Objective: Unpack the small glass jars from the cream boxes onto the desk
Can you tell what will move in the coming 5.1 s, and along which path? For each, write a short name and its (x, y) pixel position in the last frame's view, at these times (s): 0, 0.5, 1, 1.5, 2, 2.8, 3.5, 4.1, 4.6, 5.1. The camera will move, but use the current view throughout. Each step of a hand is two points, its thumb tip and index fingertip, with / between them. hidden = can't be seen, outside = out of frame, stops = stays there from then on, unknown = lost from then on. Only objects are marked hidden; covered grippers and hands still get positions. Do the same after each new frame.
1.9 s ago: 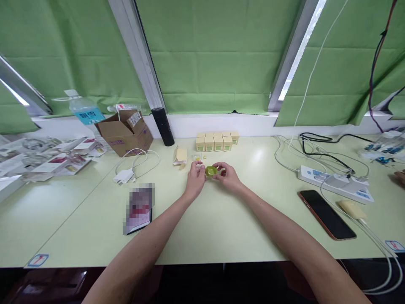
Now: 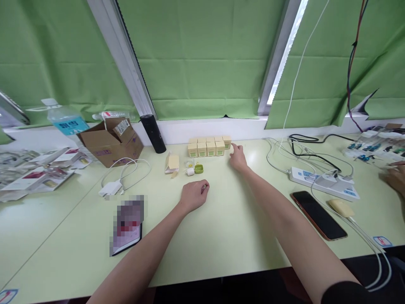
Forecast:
small cream box: (227, 142) (227, 143) (237, 153) (223, 194) (223, 193) (217, 189) (220, 186) (220, 189) (222, 189) (227, 187)
left hand: (205, 188)/(208, 191) (205, 188)/(207, 191) (205, 188)/(207, 190) (205, 187)/(208, 184) (219, 204)/(218, 178) (208, 196)/(213, 175) (221, 194)/(214, 174) (222, 198)/(217, 178) (222, 199)/(221, 179) (221, 200)/(224, 187)
right hand: (233, 155)/(231, 144) (228, 151)/(227, 141) (237, 153)/(239, 145) (230, 197)/(219, 181) (229, 201)/(220, 180) (228, 196)/(221, 179) (223, 191)/(220, 175) (223, 193)/(220, 176) (226, 193)/(221, 174) (240, 177)/(235, 174)

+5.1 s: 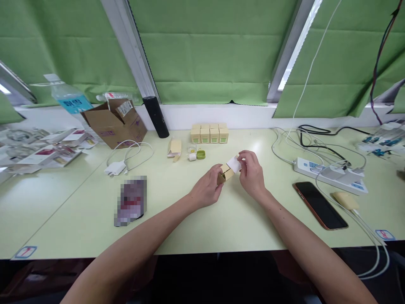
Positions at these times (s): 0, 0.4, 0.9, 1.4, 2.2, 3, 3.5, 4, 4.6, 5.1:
small cream box: (228, 171) (228, 170) (228, 168) (226, 170) (227, 169) (218, 162) (216, 160) (213, 158) (210, 157) (221, 162)
green plastic jar cover: hidden hidden (225, 172) (227, 174) (228, 173) (236, 169) (231, 171) (233, 181) stops
left hand: (221, 185)/(225, 172) (220, 182)/(225, 169) (219, 182)/(224, 161) (218, 180)/(228, 164) (214, 178)/(228, 163) (209, 173)/(211, 153) (212, 172)/(210, 151) (211, 170)/(205, 149) (204, 160)/(203, 148) (210, 158)/(218, 155)
right hand: (242, 163)/(237, 160) (245, 169)/(231, 167) (243, 170)/(234, 175) (231, 171)/(228, 173) (231, 172)/(229, 177) (238, 163)/(240, 166) (235, 165)/(235, 167) (235, 174)/(235, 177) (236, 170)/(232, 172) (230, 164)/(219, 163)

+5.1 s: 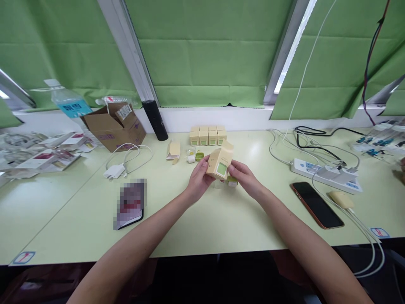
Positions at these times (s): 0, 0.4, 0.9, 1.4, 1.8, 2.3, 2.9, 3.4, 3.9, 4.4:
small cream box: (219, 164) (229, 160) (226, 160) (224, 162) (229, 161) (227, 161) (232, 153) (215, 152) stops
left hand: (209, 160)/(216, 157) (220, 175)/(217, 154) (222, 176)/(216, 157) (223, 178)/(216, 160) (225, 181)/(220, 163) (219, 173)/(219, 160) (208, 166)/(205, 155) (209, 175)/(213, 170) stops
right hand: (228, 166)/(218, 165) (234, 162)/(230, 158) (229, 166)/(229, 161) (224, 171)/(230, 161) (234, 160)/(234, 160) (231, 163)/(229, 160) (235, 152)/(235, 148) (216, 152)/(223, 148) (216, 151)/(222, 147) (242, 161)/(241, 157)

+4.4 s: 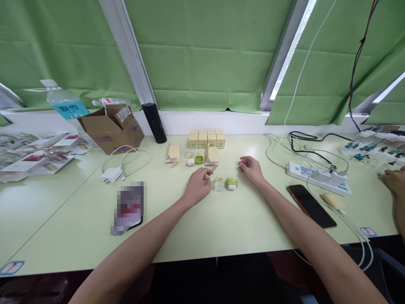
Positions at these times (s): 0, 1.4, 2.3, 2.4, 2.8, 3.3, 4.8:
small clear glass jar: (218, 184) (216, 177) (222, 154) stops
green plastic jar cover: (232, 183) (232, 183) (232, 183) (232, 183) (232, 183) (232, 182) (218, 176)
white inner cap: (232, 187) (232, 187) (232, 187) (232, 187) (232, 187) (232, 186) (222, 176)
left hand: (206, 179)/(212, 176) (215, 183)/(216, 174) (214, 183)/(218, 179) (213, 184)/(218, 179) (213, 184)/(218, 181) (215, 187)/(219, 184) (222, 173)/(221, 171)
right hand: (240, 164)/(239, 160) (210, 181)/(211, 179) (224, 160)/(224, 144) (227, 162)/(228, 146) (234, 167)/(231, 160) (229, 181)/(231, 182) (223, 179)/(219, 175)

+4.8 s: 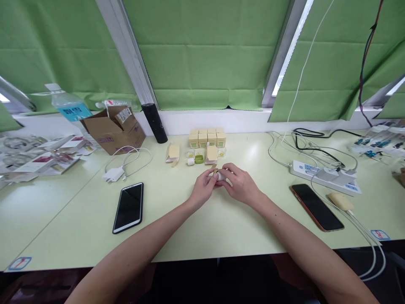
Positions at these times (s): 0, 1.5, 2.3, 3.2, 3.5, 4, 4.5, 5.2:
green plastic jar cover: (217, 175) (216, 171) (207, 164) (209, 165) (212, 167) (217, 172) (217, 172) (216, 175)
white inner cap: (220, 176) (223, 171) (222, 160) stops
left hand: (220, 172)/(220, 170) (219, 178)/(219, 168) (209, 169)/(204, 159) (212, 172)/(207, 160) (213, 174)/(211, 161) (219, 179)/(218, 165) (212, 169)/(214, 180) (216, 172)/(214, 182)
right hand: (222, 178)/(218, 174) (223, 172)/(221, 168) (223, 164)/(222, 158) (228, 166)/(227, 156) (235, 162)/(236, 157) (220, 179)/(214, 165) (219, 179)/(215, 166) (220, 181)/(213, 168)

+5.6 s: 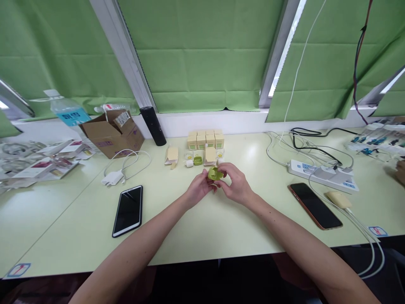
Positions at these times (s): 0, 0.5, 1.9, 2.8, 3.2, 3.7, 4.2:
green plastic jar cover: (215, 174) (214, 178) (213, 174) (211, 174) (223, 160) (230, 160) (230, 160)
small cream plastic clip: hidden (215, 170) (229, 155) stops
left hand: (208, 168)/(218, 176) (214, 173)/(218, 181) (210, 172)/(218, 175) (209, 170)/(217, 173) (211, 171)/(220, 174) (215, 175)/(222, 175) (216, 176)/(222, 176)
right hand: (217, 179)/(214, 172) (218, 178)/(213, 181) (232, 157)/(230, 151) (214, 181)/(213, 170) (227, 165)/(227, 158) (234, 164)/(232, 158) (235, 164)/(232, 164)

